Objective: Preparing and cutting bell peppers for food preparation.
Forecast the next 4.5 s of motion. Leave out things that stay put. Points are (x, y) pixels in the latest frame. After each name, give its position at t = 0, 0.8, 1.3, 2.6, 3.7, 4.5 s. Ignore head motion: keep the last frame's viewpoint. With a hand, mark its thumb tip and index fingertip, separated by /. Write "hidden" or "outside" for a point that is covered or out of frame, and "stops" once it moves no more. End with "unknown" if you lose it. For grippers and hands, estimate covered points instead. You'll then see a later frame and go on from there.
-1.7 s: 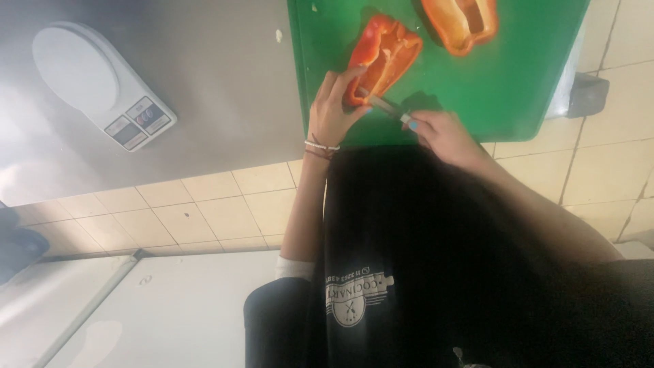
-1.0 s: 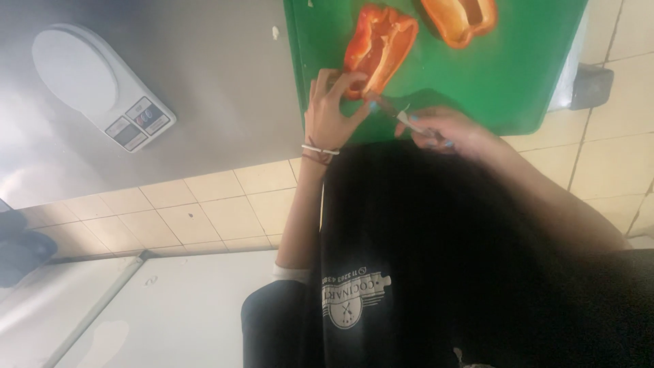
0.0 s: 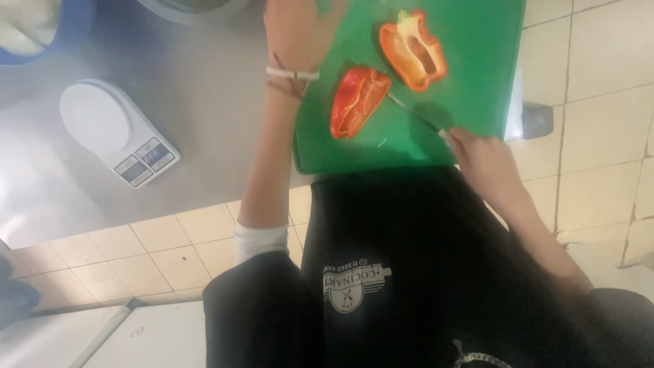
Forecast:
small kitchen knife: (429, 125) (420, 98) (422, 108) (408, 110) (399, 134) (380, 143)
narrow red bell pepper half: (359, 101) (343, 90) (320, 94) (299, 87) (357, 93) (359, 94)
left hand: (349, 14)/outside (345, 99)/(345, 70) (336, 102)/(331, 68) (264, 93)/(272, 70) (329, 116)/(325, 94) (339, 121)/(328, 101)
right hand: (444, 141)/(448, 141) (440, 121)/(442, 118) (442, 127)/(444, 125) (433, 132)/(431, 119) (409, 142)/(398, 151) (388, 145)/(381, 159)

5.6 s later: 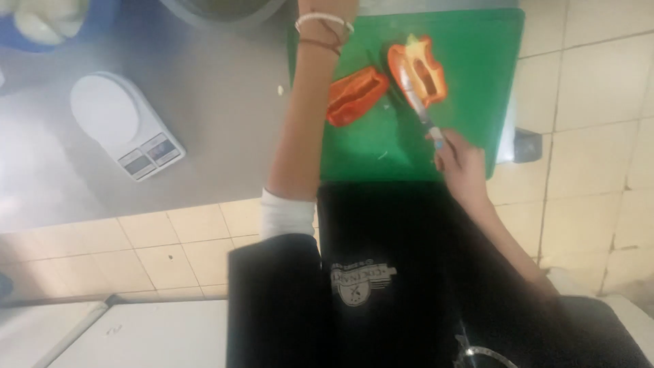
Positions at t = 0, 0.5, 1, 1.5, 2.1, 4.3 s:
small kitchen knife: (426, 118) (407, 136) (424, 142) (425, 142) (426, 145) (458, 138)
narrow red bell pepper half: (356, 95) (352, 108) (365, 120) (366, 138) (371, 148) (237, 9)
left hand: (345, 19)/(340, 22) (355, 141)/(329, 106) (356, 144)/(347, 113) (373, 158)/(367, 125) (359, 166)/(374, 147) (361, 15)/outside
right hand: (442, 150)/(430, 148) (424, 152)/(425, 149) (440, 161)/(439, 155) (439, 158)/(440, 154) (442, 163)/(439, 155) (471, 165)/(464, 151)

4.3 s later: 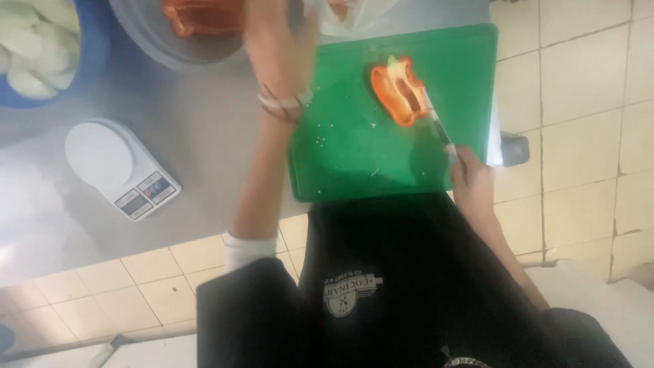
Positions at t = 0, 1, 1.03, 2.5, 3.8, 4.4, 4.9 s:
small kitchen knife: (442, 135) (425, 145) (423, 145) (434, 139) (410, 154) (420, 162) (400, 166)
wide orange-red bell pepper half: (400, 91) (392, 115) (390, 116) (395, 119) stops
left hand: (332, 26)/(314, 4) (374, 139)/(382, 112) (374, 139)/(382, 112) (370, 140)/(390, 115) (378, 147)/(387, 112) (376, 153)/(387, 119) (377, 152)/(386, 117)
right hand: (458, 160)/(449, 147) (438, 162)/(431, 169) (439, 163)/(431, 170) (445, 148)/(445, 150) (424, 169)/(426, 166) (428, 169)/(425, 184) (411, 174)/(407, 187)

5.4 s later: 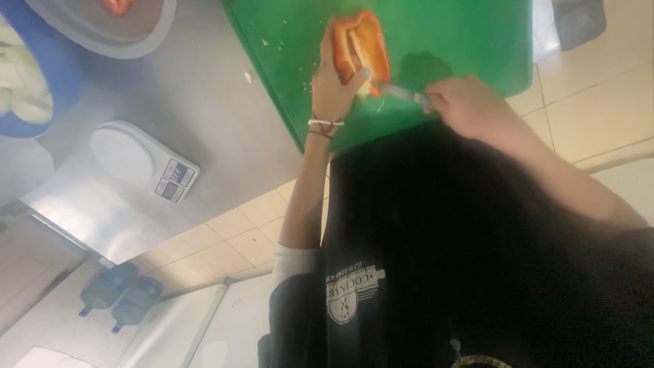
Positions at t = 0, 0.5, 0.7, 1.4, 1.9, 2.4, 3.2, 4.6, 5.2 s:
small kitchen knife: (407, 95) (411, 92) (411, 98) (405, 89) (397, 86) (392, 94) (392, 98) (376, 65) (396, 59)
wide orange-red bell pepper half: (362, 51) (363, 42) (362, 43) (354, 37) (347, 32) (349, 30) (347, 31) (327, 18) (358, 3)
left hand: (366, 70)/(332, 28) (365, 57)/(334, 35) (362, 52)/(323, 36) (353, 43)/(313, 40) (342, 44)/(308, 43) (340, 42)/(308, 38) (339, 40)/(309, 35) (334, 60)/(325, 45) (262, 3)/outside
right hand: (431, 93)/(430, 103) (428, 105)/(428, 119) (427, 110)/(427, 123) (418, 98)/(418, 102) (408, 92)/(403, 112) (402, 97)/(396, 116) (403, 104)/(398, 124) (397, 88)/(396, 91) (417, 80)/(421, 76)

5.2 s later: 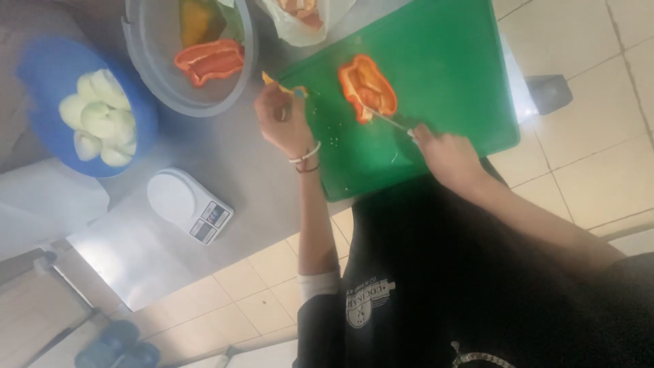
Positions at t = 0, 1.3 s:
small kitchen knife: (399, 127) (411, 139)
left hand: (299, 88)/(279, 82) (381, 126)/(374, 111)
right hand: (416, 142)/(419, 139) (428, 155)/(431, 151)

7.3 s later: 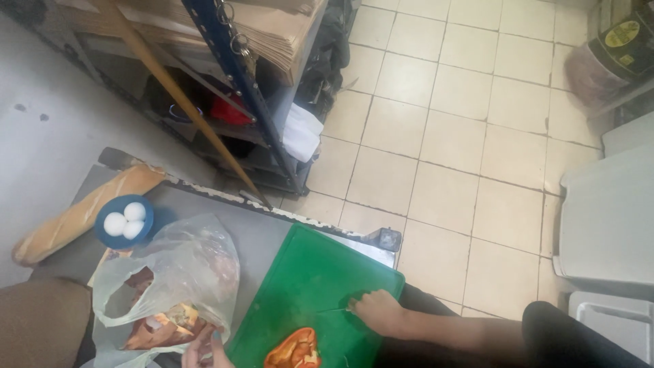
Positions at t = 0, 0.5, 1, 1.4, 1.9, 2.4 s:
small kitchen knife: (339, 310) (330, 282) (371, 230) (365, 234) (337, 262) (336, 273)
left hand: (215, 333)/(209, 332) (209, 331)/(200, 324) (210, 348)/(200, 339) (207, 349)/(200, 342) (196, 341)/(188, 333) (162, 299)/(143, 299)
right hand: (361, 313)/(361, 308) (353, 297)/(352, 292) (380, 253)/(365, 251) (378, 254)/(362, 256) (364, 276)/(353, 279) (357, 287)/(349, 289)

